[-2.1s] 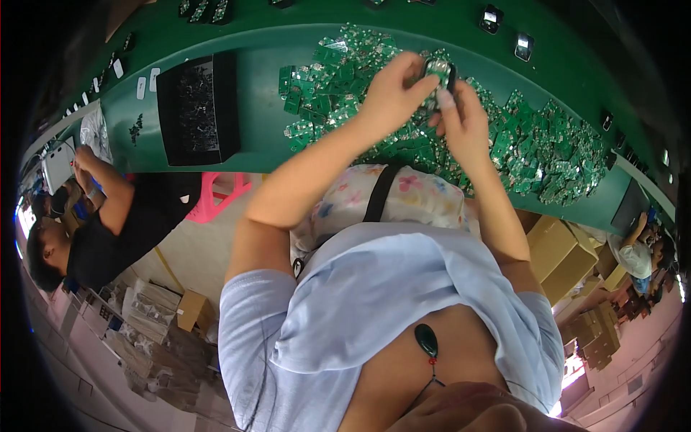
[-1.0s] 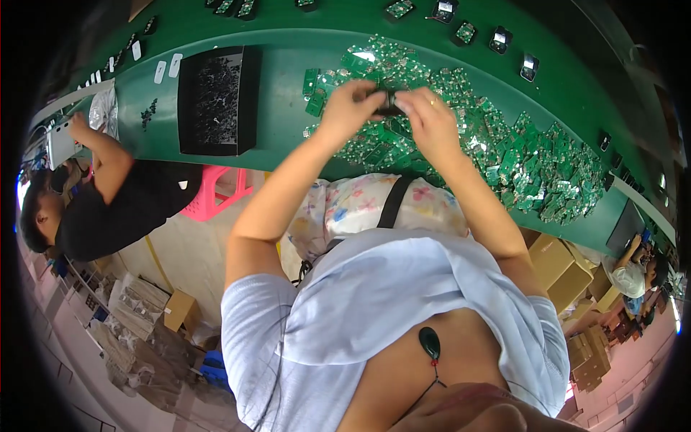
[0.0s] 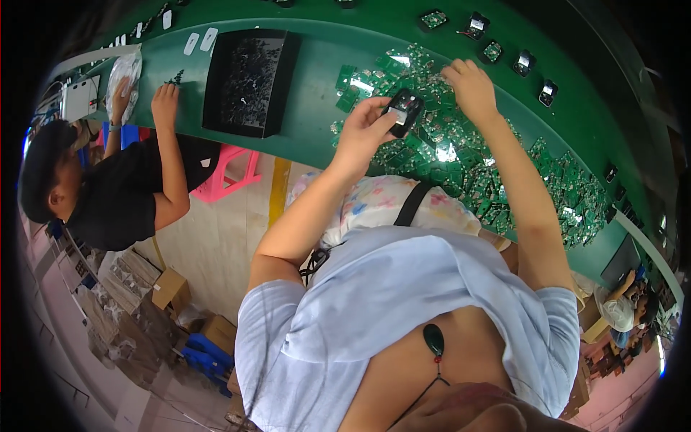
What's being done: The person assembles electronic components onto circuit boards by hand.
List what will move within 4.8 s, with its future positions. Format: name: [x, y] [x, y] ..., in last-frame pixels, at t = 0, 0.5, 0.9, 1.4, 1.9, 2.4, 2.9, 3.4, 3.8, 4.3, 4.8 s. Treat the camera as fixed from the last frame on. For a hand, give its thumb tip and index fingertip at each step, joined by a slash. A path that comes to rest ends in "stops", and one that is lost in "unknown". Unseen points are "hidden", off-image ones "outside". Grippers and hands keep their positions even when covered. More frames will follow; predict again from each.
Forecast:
black plastic casing: [402, 112] [410, 133] [416, 146] [405, 156] [413, 168] [419, 180] [431, 184] [433, 190] [440, 192] [446, 161] [458, 171]
green circuit board: hidden [439, 128] [437, 139] [429, 151] [440, 168] [448, 176] [457, 179] [460, 182] [463, 182] [462, 160] [441, 195]
left hand: [393, 115]/[394, 103] [412, 129]/[409, 114] [419, 143]/[419, 126] [427, 163]/[423, 133] [430, 174]/[435, 144] [441, 182]/[447, 176] [443, 192]/[451, 159] [447, 193]/[459, 170] [449, 200]/[464, 179] [455, 182]/[455, 143] [459, 176]/[459, 165]
right hand: [456, 81]/[445, 69] [443, 144]/[459, 118] [444, 156]/[459, 127] [437, 167]/[441, 154] [456, 179]/[461, 174] [464, 194]/[468, 192] [463, 207]/[471, 208] [468, 212]/[472, 203] [471, 211]/[470, 205] [468, 183]/[490, 165] [457, 205]/[458, 191]

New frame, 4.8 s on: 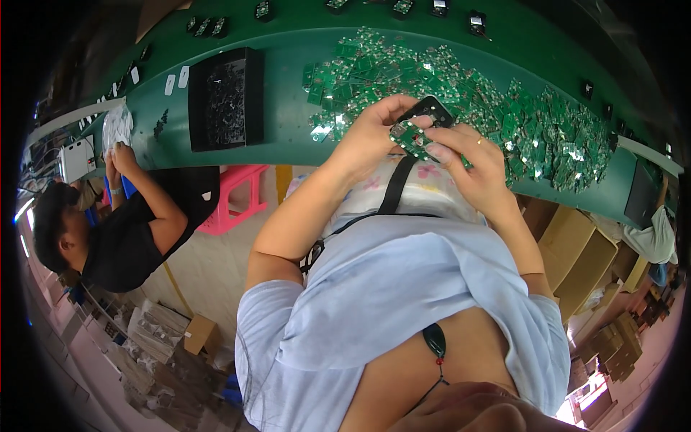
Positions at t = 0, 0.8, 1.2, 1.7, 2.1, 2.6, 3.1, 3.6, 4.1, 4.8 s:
black plastic casing: [429, 116] [441, 93] [437, 83] [432, 72] [454, 55] [484, 29] stops
black plastic casing: hidden hidden hidden hidden hidden hidden [394, 59] [402, 113] [412, 93] [428, 106]
green circuit board: [416, 140] [456, 102] [442, 81] [436, 69] [454, 52] [484, 28] stops
left hand: [427, 116]/[427, 110] [438, 107]/[428, 93] [438, 106]/[424, 90] [431, 94]/[419, 82] [448, 64]/[442, 54] outside [386, 56]/[372, 45] [392, 113]/[394, 99] [406, 91]/[405, 88] [424, 101]/[416, 97]
right hand: [436, 145]/[430, 129] [463, 116]/[465, 107] [451, 114]/[446, 98] [447, 101]/[443, 86] [460, 69]/[469, 53] [518, 47]/[526, 41] [414, 65]/[421, 55] [461, 67]/[443, 43] [483, 79]/[478, 63] [474, 113]/[470, 105]

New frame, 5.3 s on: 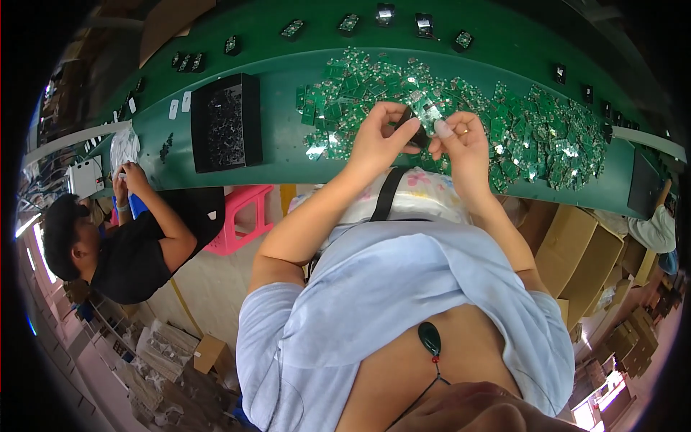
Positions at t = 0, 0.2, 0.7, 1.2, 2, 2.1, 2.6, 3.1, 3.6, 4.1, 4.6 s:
black plastic casing: [416, 127] [415, 122] [396, 136] [407, 135] [385, 126] [387, 124] [392, 127] [394, 123] [408, 120] [413, 133] [407, 130]
green circuit board: [426, 111] [419, 115] [424, 126] [431, 133] [425, 111] [427, 109] [418, 102] [425, 111] [433, 111] [435, 140] [431, 114]
left hand: [418, 120]/[410, 113] [418, 121]/[407, 113] [412, 127]/[416, 104] [421, 132]/[429, 120] [409, 113]/[414, 103] [409, 113]/[416, 102] [419, 122]/[422, 112] [415, 121]/[417, 105] [425, 133]/[428, 123] [431, 134]/[432, 118] [418, 124]/[422, 102]
right hand: [442, 120]/[446, 120] [431, 135]/[437, 126] [441, 134]/[445, 131] [439, 136]/[445, 132] [440, 117]/[440, 106] [441, 113]/[440, 101] [434, 111]/[431, 99] [442, 116]/[443, 112] [451, 140]/[446, 128] [444, 135]/[447, 128] [440, 136]/[446, 131]

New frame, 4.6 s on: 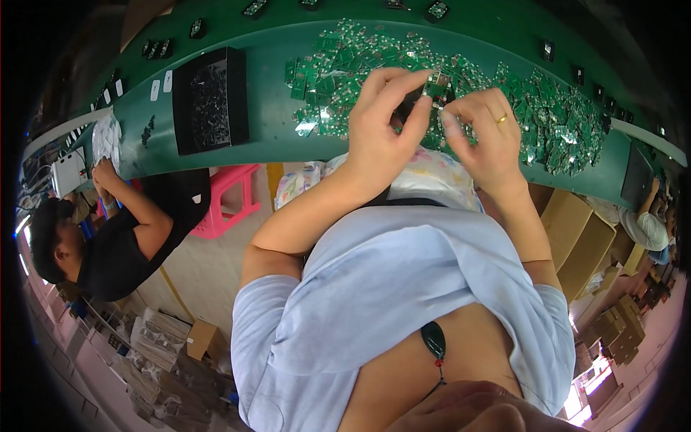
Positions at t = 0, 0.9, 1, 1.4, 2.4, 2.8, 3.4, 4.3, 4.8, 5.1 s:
black plastic casing: [410, 106] [413, 104] [413, 104] [414, 101] [416, 93] [417, 94] [423, 95] [425, 101] [426, 79] [419, 61]
green circuit board: [437, 90] [437, 88] [437, 88] [438, 86] [437, 86] [435, 90] [437, 88] [442, 103] [432, 76] [419, 60]
left hand: [423, 100]/[428, 77] [425, 100]/[432, 73] [426, 100]/[430, 73] [425, 99]/[433, 72] [425, 101]/[434, 75] [423, 105]/[430, 81] [423, 107]/[419, 76] [424, 106]/[419, 87] [425, 96]/[419, 78] [416, 74]/[409, 63]
right hand: [446, 114]/[455, 109] [445, 117]/[448, 109] [445, 117]/[450, 109] [444, 115]/[451, 107] [443, 108]/[449, 100] [438, 112]/[446, 108] [439, 107]/[455, 81] [445, 115]/[447, 107] [434, 100]/[440, 97] [427, 87]/[433, 67]

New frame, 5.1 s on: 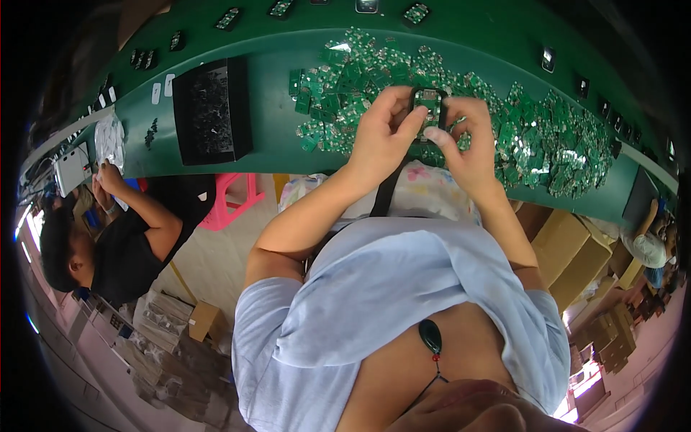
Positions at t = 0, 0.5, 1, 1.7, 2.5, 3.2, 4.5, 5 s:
black plastic casing: [428, 111] [475, 34] [446, 35] stops
black plastic casing: hidden hidden [340, 25] [358, 100] [394, 109] [399, 127] [394, 154] [395, 158]
green circuit board: [428, 110] [475, 33] [446, 34] stops
green circuit board: hidden hidden hidden [437, 61] [412, 107] [414, 127] [418, 153] [416, 155]
left hand: [425, 108]/[419, 93] outside [331, 15]/[317, 8] [351, 100]/[342, 95] [395, 100]/[393, 91] [412, 132]/[404, 113] [410, 149]/[414, 130] [414, 155]/[414, 136]
right hand: [434, 124]/[443, 103] [479, 40]/[480, 45] [430, 59]/[438, 44] [437, 59]/[452, 52] [426, 124]/[438, 96] [428, 144]/[437, 120] [436, 175]/[440, 170] [433, 174]/[437, 169]

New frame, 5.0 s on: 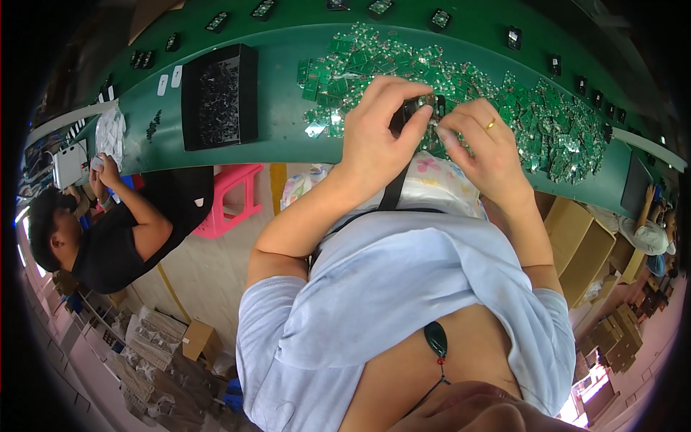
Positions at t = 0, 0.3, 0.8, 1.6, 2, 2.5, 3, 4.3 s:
black plastic casing: [408, 114] [408, 114] [413, 115] [421, 111] [431, 108] [442, 103] [441, 58] [454, 15]
black plastic casing: [338, 2] [338, 2] [338, 2] [338, 2] [338, 2] [338, 2] [338, 2] [447, 109]
green circuit board: [429, 110] [429, 109] [430, 107] [423, 124] [452, 123] [450, 93] [442, 48] [454, 15]
left hand: [426, 111]/[426, 91] [426, 111]/[426, 92] [430, 110]/[432, 94] [422, 112]/[423, 103] [433, 114]/[431, 100] [432, 102]/[430, 95] [427, 48]/[417, 38] [423, 109]/[419, 97]
right hand: [445, 131]/[449, 122] [446, 131]/[450, 121] [442, 128]/[447, 117] [446, 133]/[450, 108] [448, 130]/[451, 127] [440, 111]/[446, 111] [448, 61]/[447, 56] [435, 129]/[434, 114]

